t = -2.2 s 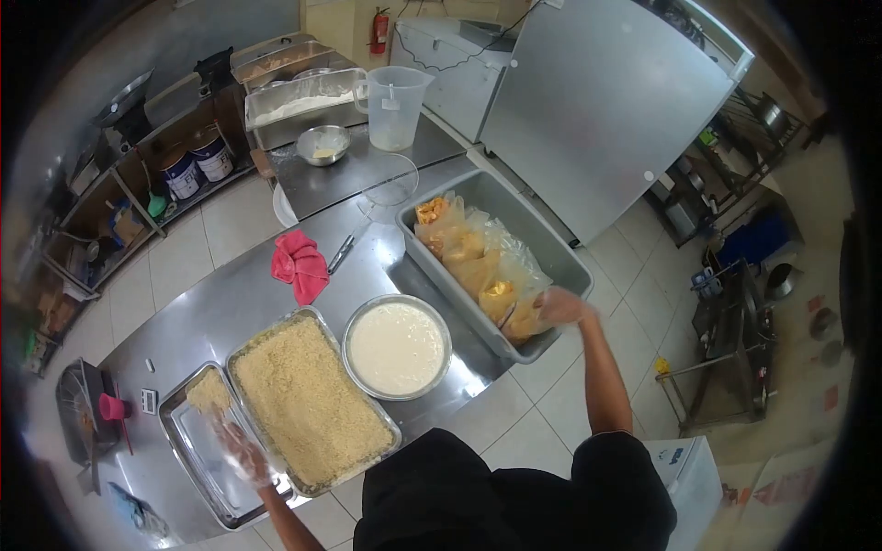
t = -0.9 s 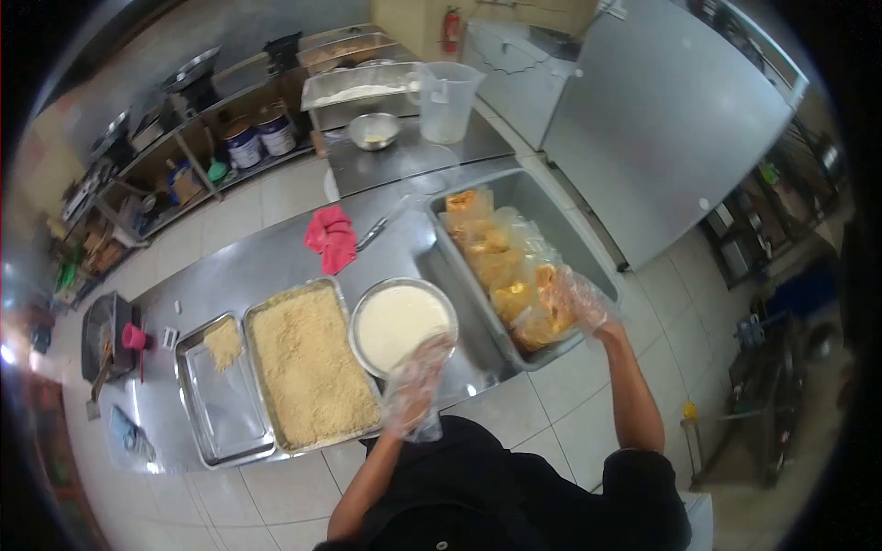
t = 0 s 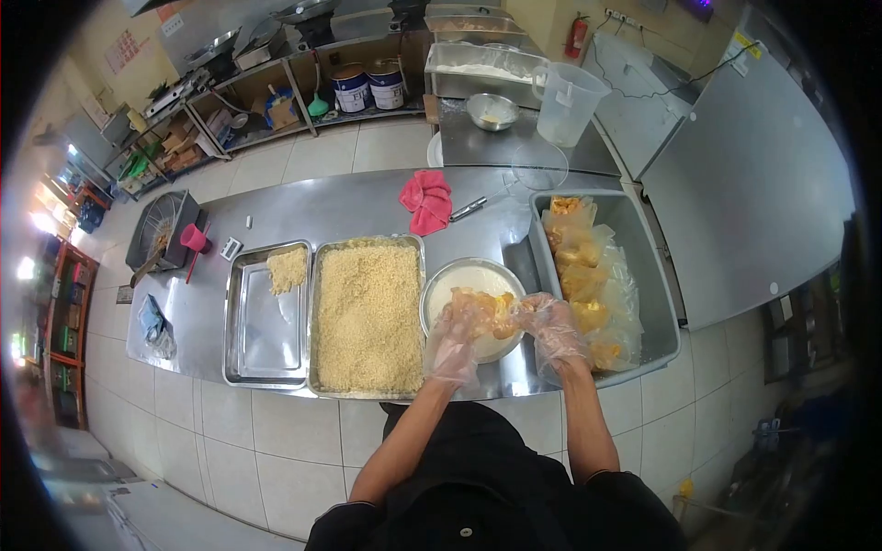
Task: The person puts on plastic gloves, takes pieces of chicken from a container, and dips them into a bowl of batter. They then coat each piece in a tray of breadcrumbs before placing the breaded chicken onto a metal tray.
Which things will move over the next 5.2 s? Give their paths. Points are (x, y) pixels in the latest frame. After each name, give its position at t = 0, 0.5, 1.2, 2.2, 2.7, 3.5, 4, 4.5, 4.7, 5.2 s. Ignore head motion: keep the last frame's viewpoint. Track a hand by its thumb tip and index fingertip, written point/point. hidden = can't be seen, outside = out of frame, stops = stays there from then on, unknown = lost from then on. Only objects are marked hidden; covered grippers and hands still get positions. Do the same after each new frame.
chicken fillet: (488, 311) (466, 310) (471, 299) (458, 302) (484, 288) (487, 289) (469, 308) (428, 283) (387, 276) (343, 314)
left hand: (456, 306)/(465, 294) (450, 313)/(445, 309) (324, 342)/(325, 332) (315, 341)/(321, 335) (330, 344)/(335, 341) (361, 355)/(362, 345) (366, 351)/(365, 341) (355, 346)/(362, 342) (355, 348)/(357, 341) (325, 350)/(327, 343)
right hand: (515, 312)/(521, 305) (483, 298)/(492, 291) (478, 275)/(485, 273) (467, 285)/(478, 282) (505, 269)/(512, 259) (493, 277)/(502, 270) (478, 285)/(484, 281) (427, 256)/(437, 248) (378, 246)/(387, 237) (373, 347)/(379, 338)

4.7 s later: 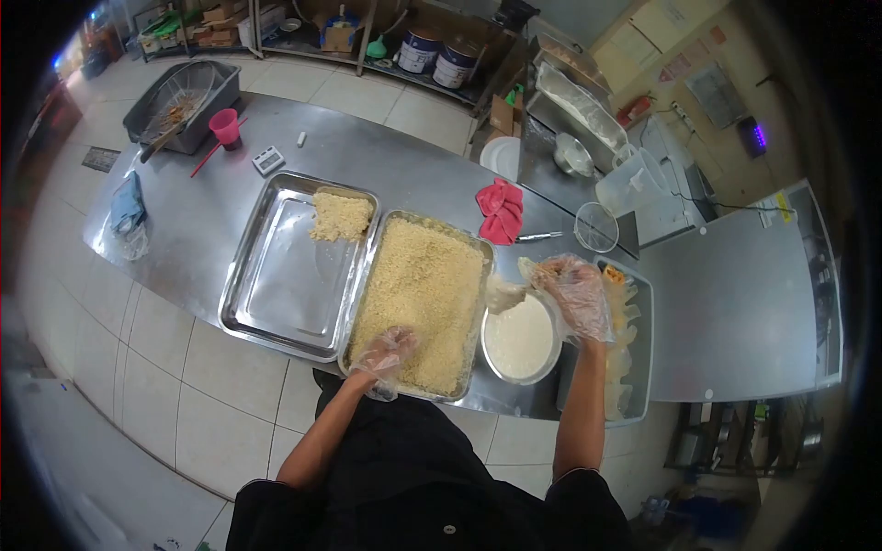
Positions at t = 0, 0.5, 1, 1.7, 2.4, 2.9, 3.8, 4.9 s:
chicken fillet: (507, 292) (410, 298) (410, 298) hidden hidden hidden hidden hidden
left hand: (413, 339)/(408, 329) (384, 333)/(379, 322) (402, 346)/(383, 315) (388, 307)/(383, 279) (381, 327)/(365, 292) (388, 339)/(373, 309) (395, 346)/(380, 314) (373, 352)/(365, 321)
right hand: (541, 273)/(548, 267) (450, 349)/(454, 340) (415, 345)/(431, 316) (442, 298)/(436, 274) (405, 321)/(400, 317) (400, 281)/(399, 278) (442, 334)/(447, 308) (411, 275)/(414, 275)

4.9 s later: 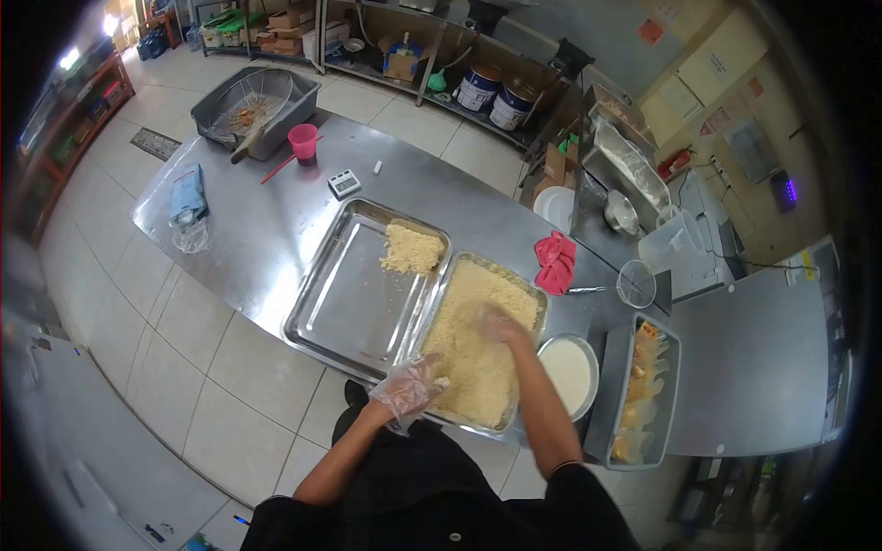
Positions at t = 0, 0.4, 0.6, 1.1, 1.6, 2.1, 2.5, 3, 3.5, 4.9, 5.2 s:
chicken fillet: hidden hidden (480, 347) (503, 311) (402, 278) stops
chicken fillet: hidden hidden hidden hidden hidden hidden hidden hidden (649, 424) (596, 390) (579, 384)
left hand: (442, 383)/(436, 353) (418, 372)/(418, 348) (418, 362)/(420, 337) (406, 360)/(406, 340) (357, 322)/(353, 302) (414, 267)/(392, 240) (402, 277)/(389, 254) (464, 312)/(443, 287) (628, 400)/(630, 393) (590, 372)/(585, 363) (574, 365)/(566, 350)
right hand: (476, 315)/(477, 315) (475, 355)/(482, 345) (491, 345)/(502, 335) (511, 315)/(519, 307) (439, 278)/(444, 278) (520, 356)/(520, 351) (658, 443)/(660, 437) (626, 446)/(628, 443) (664, 433)/(660, 423) (611, 395)/(607, 393) (596, 386)/(595, 387)

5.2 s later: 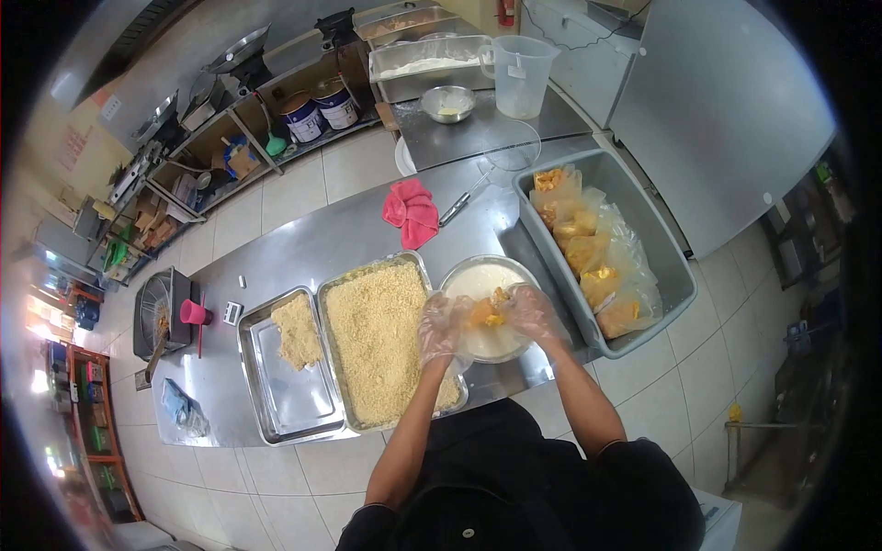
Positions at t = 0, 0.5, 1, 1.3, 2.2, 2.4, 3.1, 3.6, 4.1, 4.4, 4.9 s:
chicken fillet: (485, 311) (491, 302) (473, 311) (480, 309) (491, 279) (490, 275) (476, 309) (383, 340) (353, 351) (353, 351) hidden
left hand: (458, 301)/(445, 292) (381, 354)/(374, 347) (379, 376)/(373, 369) (369, 386)/(366, 378) (365, 383)/(367, 378) (371, 390)/(377, 386) (388, 377)/(387, 365) (347, 375)/(335, 359) (393, 393)/(370, 365) (388, 377)/(379, 352) (366, 371)/(363, 352)
right hand: (504, 299)/(510, 298) (505, 282)/(515, 284) (472, 310)/(476, 307) (471, 296)/(484, 291) (520, 263)/(525, 248) (512, 267)/(521, 250) (497, 295)/(503, 283) (396, 347)/(391, 332) (399, 382)/(405, 346) (378, 375)/(381, 344) (386, 366)/(380, 332)

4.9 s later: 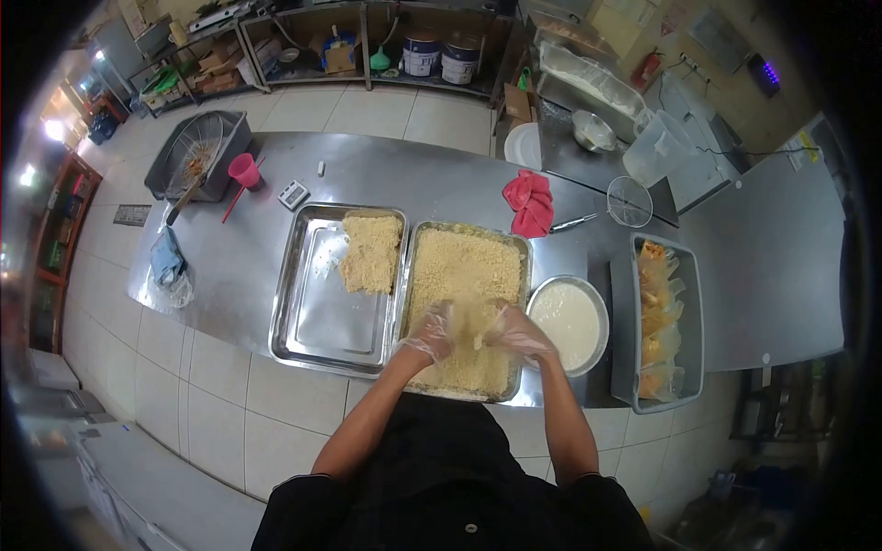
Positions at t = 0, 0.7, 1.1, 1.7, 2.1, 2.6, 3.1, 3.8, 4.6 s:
chicken fillet: hidden hidden hidden hidden hidden (461, 267) (468, 272) (366, 300) (366, 300)
left hand: (444, 330)/(445, 309) (430, 351)/(414, 316) (442, 352)/(421, 318) (456, 350)/(452, 327) (441, 314)/(442, 295) (427, 359)/(421, 343) (402, 356)/(398, 339) (335, 306)/(322, 290) (561, 366)/(559, 356)
right hand: (486, 338)/(488, 302) (455, 292)/(465, 288) (477, 306)/(477, 288) (468, 347)/(478, 314) (468, 283)/(470, 270) (456, 265)/(461, 257) (461, 294)/(471, 271) (414, 287)/(431, 282) (597, 318)/(645, 310)

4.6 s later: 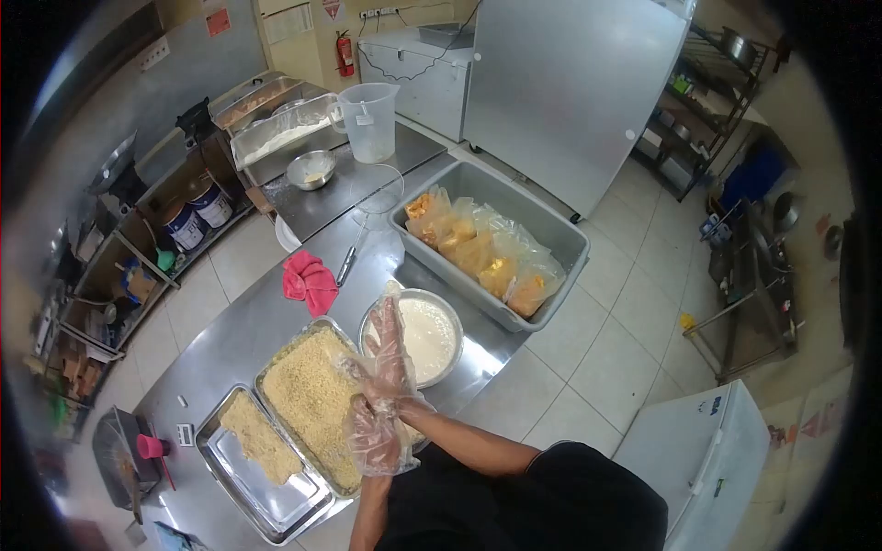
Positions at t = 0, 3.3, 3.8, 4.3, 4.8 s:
chicken fillet: hidden hidden (396, 345) (402, 369) (402, 341)
left hand: (383, 405)/(376, 398) (376, 402)/(383, 399) (400, 360)/(383, 349) (398, 381)/(393, 369) (394, 394)/(389, 388)
right hand: (347, 361)/(391, 299) (517, 253)/(505, 248) (415, 313)/(403, 317) (404, 344)/(397, 349) (401, 326)/(405, 320)

